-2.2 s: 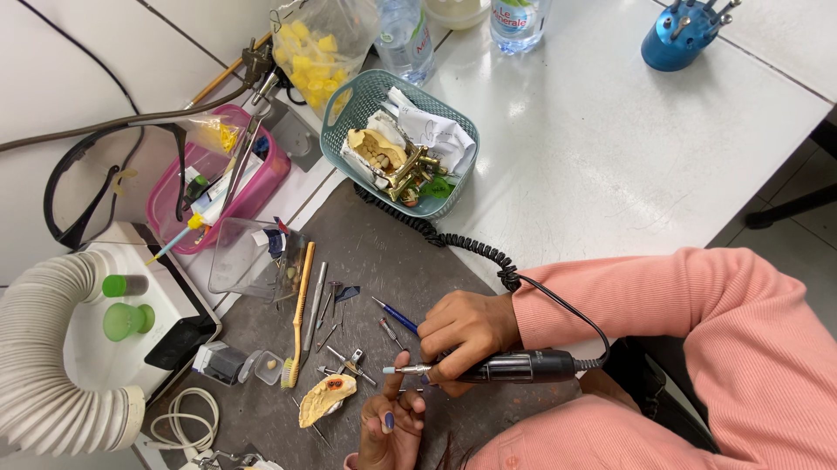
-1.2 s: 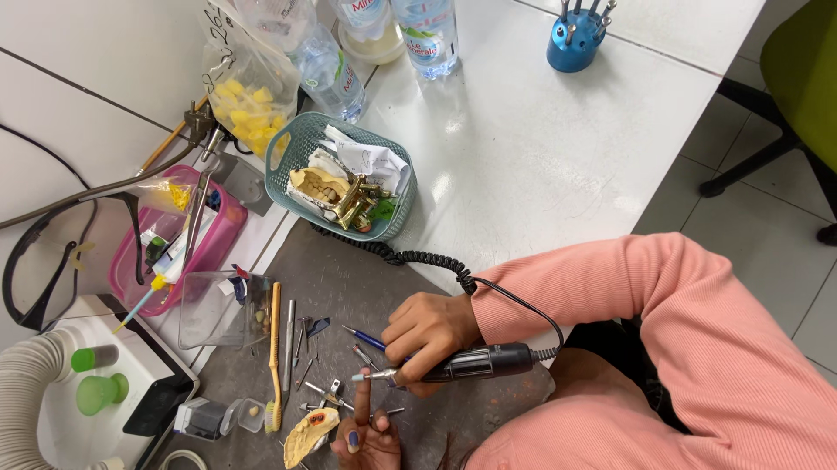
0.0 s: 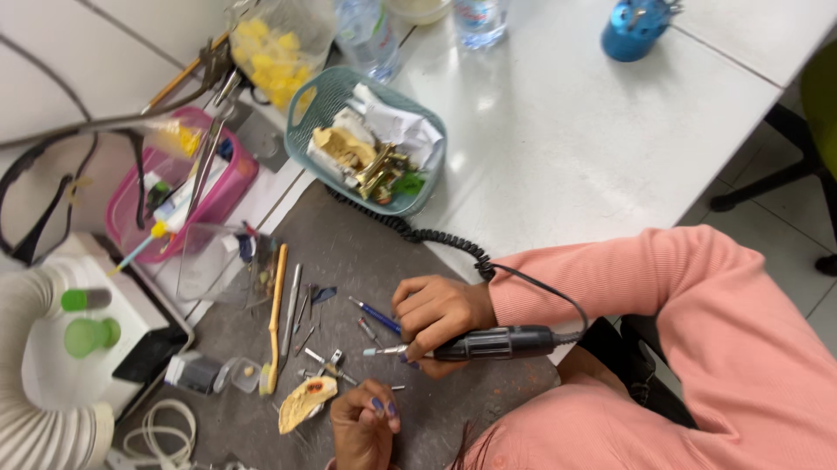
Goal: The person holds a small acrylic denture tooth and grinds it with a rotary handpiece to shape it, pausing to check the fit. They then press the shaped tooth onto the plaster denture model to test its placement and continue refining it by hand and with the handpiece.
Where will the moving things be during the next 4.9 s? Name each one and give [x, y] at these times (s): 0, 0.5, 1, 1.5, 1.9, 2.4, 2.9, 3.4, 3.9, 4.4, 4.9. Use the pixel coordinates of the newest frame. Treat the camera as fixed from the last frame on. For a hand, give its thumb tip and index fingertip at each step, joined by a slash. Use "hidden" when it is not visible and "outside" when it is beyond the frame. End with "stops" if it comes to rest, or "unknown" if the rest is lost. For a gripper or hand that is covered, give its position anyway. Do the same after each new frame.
black rotary handpiece with blue tip: [481, 343] [476, 295] [478, 286] [491, 284] [461, 287] [444, 286] [449, 305] [464, 310] [451, 323] [449, 330] [450, 334]
small acrylic denture tooth: hidden [370, 355] [349, 345] [351, 360] [362, 350] [353, 343] [385, 342] [392, 346] stops
left hand: [369, 415]/[379, 407] [366, 370]/[360, 349] [347, 368]/[340, 342] [344, 376]/[341, 358] [358, 365]/[357, 343] [348, 354]/[348, 333] [380, 353]/[364, 336] [388, 355]/[364, 361] [395, 362]/[370, 378] [396, 360]/[374, 384] [394, 358]/[372, 384]
right hand: [416, 352]/[417, 354] [425, 305]/[418, 297] [434, 289]/[430, 282] [454, 290]/[450, 280] [432, 305]/[417, 289] [407, 295]/[394, 281] [420, 317]/[402, 306] [441, 342]/[418, 318] [433, 359]/[412, 330] stops

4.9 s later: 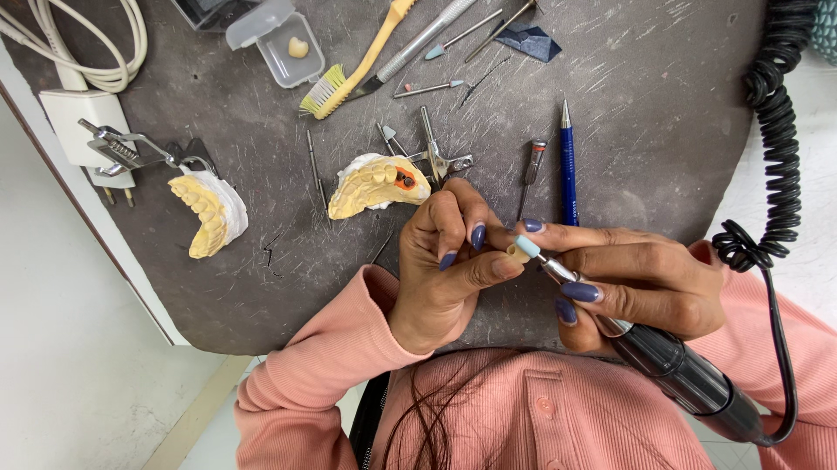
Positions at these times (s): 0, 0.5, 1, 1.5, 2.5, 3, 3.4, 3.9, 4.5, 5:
black rotary handpiece with blue tip: [650, 350] [641, 345] [642, 345] [650, 343] [690, 348] [699, 340] [684, 344] [675, 349] [663, 360] [671, 315]
small acrylic denture tooth: [517, 253] [517, 247] [515, 249] [512, 251] [518, 267] [522, 252] [520, 249] [512, 258] [512, 265] [495, 214]
left hand: [513, 264]/[448, 254] [514, 261]/[451, 255] [514, 261]/[453, 260] [510, 264]/[450, 263] [516, 277]/[455, 248] [511, 268]/[486, 238] [504, 264]/[482, 231] [498, 268]/[467, 211] [501, 274]/[460, 236] [482, 232]/[452, 193]
right hand: [564, 311]/[589, 285] [554, 307]/[588, 281] [559, 311]/[588, 282] [561, 312]/[577, 278] [604, 320]/[616, 277] [612, 316]/[639, 269] [602, 318]/[613, 279] [582, 322]/[596, 292] [580, 324]/[588, 298] [592, 255]/[631, 230]

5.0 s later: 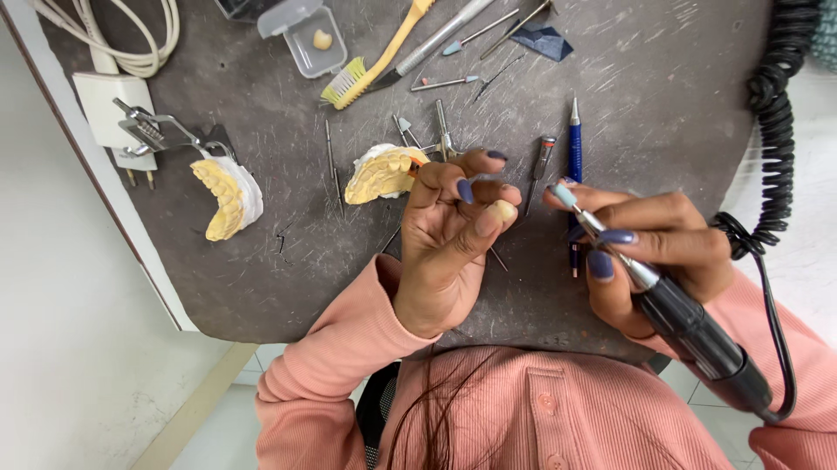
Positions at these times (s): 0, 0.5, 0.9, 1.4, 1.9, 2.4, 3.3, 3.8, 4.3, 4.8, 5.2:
black rotary handpiece with blue tip: [672, 311] [687, 340] [686, 354] [663, 353] [649, 355] [644, 352] [647, 349] [651, 350] [688, 337] [672, 359] [674, 354]
small acrylic denture tooth: [504, 210] [517, 231] [520, 257] [518, 257] [514, 253] [513, 250] [516, 252] [520, 257] [520, 264] [524, 258] [522, 253]
left hand: [490, 227]/[462, 189] [507, 245]/[472, 214] [513, 269]/[475, 218] [512, 271]/[471, 221] [506, 264]/[468, 223] [506, 261]/[467, 213] [513, 264]/[472, 223] [517, 272]/[473, 225] [506, 274]/[474, 221] [509, 261]/[493, 230] [512, 269]/[513, 245]
right hand: [596, 252]/[636, 228] [603, 288]/[624, 265] [591, 309]/[612, 287] [573, 311]/[594, 288] [563, 318]/[589, 291] [562, 312]/[582, 287] [560, 316]/[580, 286] [565, 310]/[586, 287] [606, 303]/[627, 267] [585, 329]/[596, 295] [591, 317]/[618, 283]

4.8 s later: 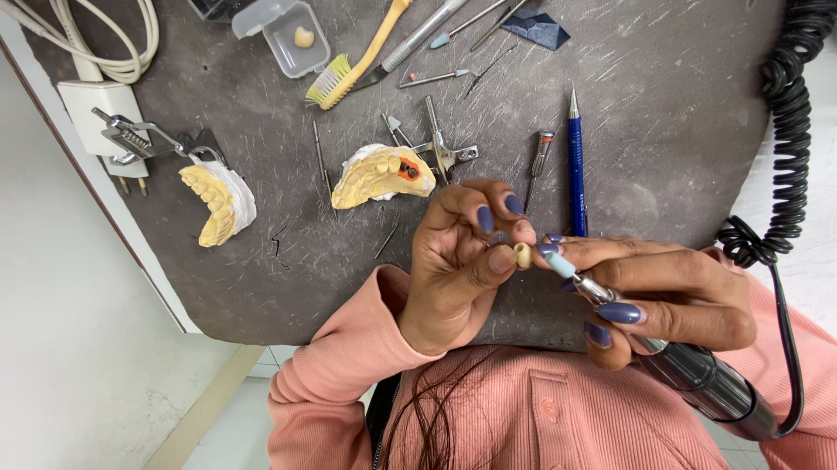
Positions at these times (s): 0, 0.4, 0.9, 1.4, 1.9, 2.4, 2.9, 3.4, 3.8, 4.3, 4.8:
black rotary handpiece with blue tip: [680, 362] [681, 357] [702, 363] [686, 364] [680, 365] [684, 363] [693, 366] [700, 372] [701, 374] [698, 374] [693, 372]
small acrylic denture tooth: [522, 255] [520, 249] [513, 261] [517, 276] [529, 273] [530, 273] [526, 279] stops
left hand: [507, 258]/[489, 226] [509, 266]/[510, 241] [497, 269]/[506, 248] [507, 284]/[482, 240] [514, 281]/[491, 214] [518, 282]/[491, 217] [517, 285]/[490, 225] [518, 289]/[491, 229] [517, 288]/[491, 233] stops
right hand: [587, 329]/[598, 294] [593, 316]/[621, 281] [617, 336]/[660, 299] [599, 338]/[614, 302] [591, 332]/[615, 300] [580, 331]/[608, 297] [594, 340]/[613, 301] [604, 345]/[617, 313] [604, 347]/[619, 313] [599, 352]/[613, 316] [603, 343]/[617, 311]

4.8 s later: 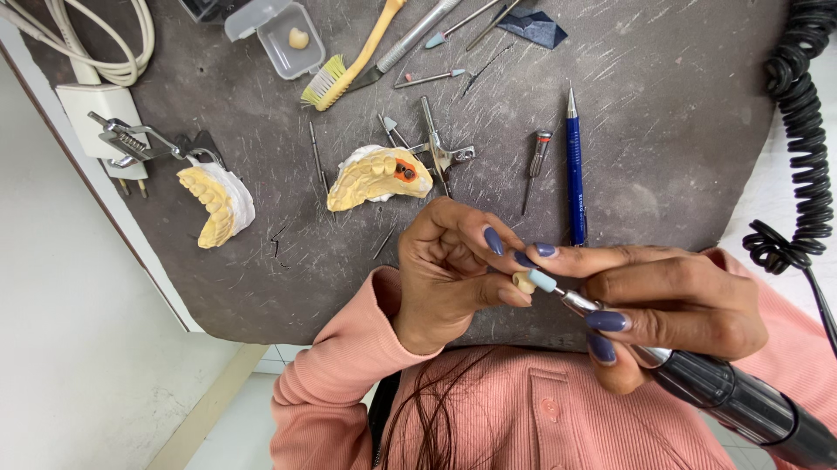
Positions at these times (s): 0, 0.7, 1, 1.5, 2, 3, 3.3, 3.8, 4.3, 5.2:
black rotary handpiece with blue tip: [693, 375] [691, 379] [726, 367] [720, 376] [719, 369] [704, 369] [699, 367] [704, 360] [708, 365] [703, 368]
small acrylic denture tooth: [523, 282] [517, 281] [519, 294] [520, 283] [513, 286] [511, 267] [515, 269] [530, 268] [524, 264] [511, 260]
left hand: [519, 289]/[488, 237] [516, 292]/[482, 238] [505, 301]/[485, 248] [504, 288]/[512, 262] [496, 289]/[500, 274] [492, 272]/[497, 252] [496, 276]/[497, 254] [515, 273]/[515, 255] [509, 272]/[494, 254] [496, 274]/[483, 228]
right hand: [602, 344]/[617, 312] [605, 350]/[628, 312] [641, 338]/[689, 297] [624, 345]/[672, 304] [624, 334]/[671, 292] [617, 336]/[623, 299] [609, 331]/[621, 301] [605, 322]/[617, 293] [611, 333]/[625, 302] [600, 329]/[621, 299]

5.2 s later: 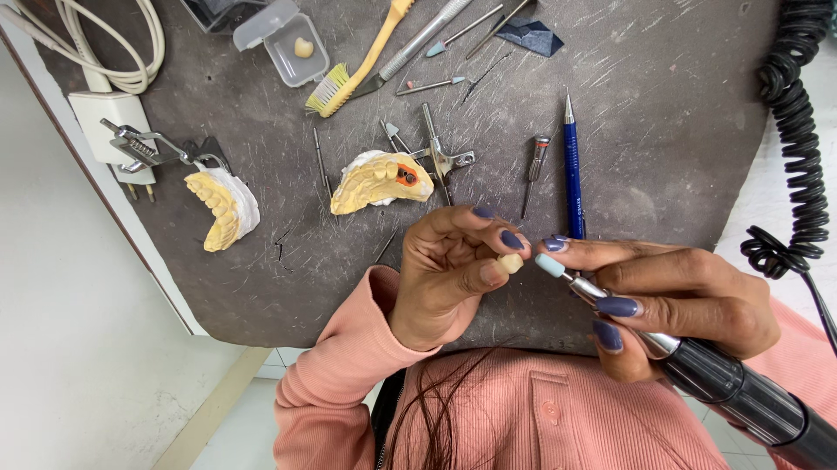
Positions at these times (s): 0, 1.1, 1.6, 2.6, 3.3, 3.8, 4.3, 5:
black rotary handpiece with blue tip: [700, 367] [676, 370] [662, 371] [655, 374] [653, 370] [657, 367] [643, 371] [639, 368]
left hand: [496, 276]/[483, 231] [506, 283]/[476, 173] [504, 282]/[479, 188] [503, 277]/[483, 215] [503, 277]/[481, 228] [508, 277]/[486, 232] [507, 271]/[483, 226] [507, 271]/[482, 222]
right hand: [598, 330]/[618, 300] [586, 331]/[613, 301] [577, 341]/[604, 311] [567, 345]/[595, 309] [572, 340]/[594, 303] [575, 339]/[602, 307] [558, 330]/[586, 305] [554, 329]/[587, 303]

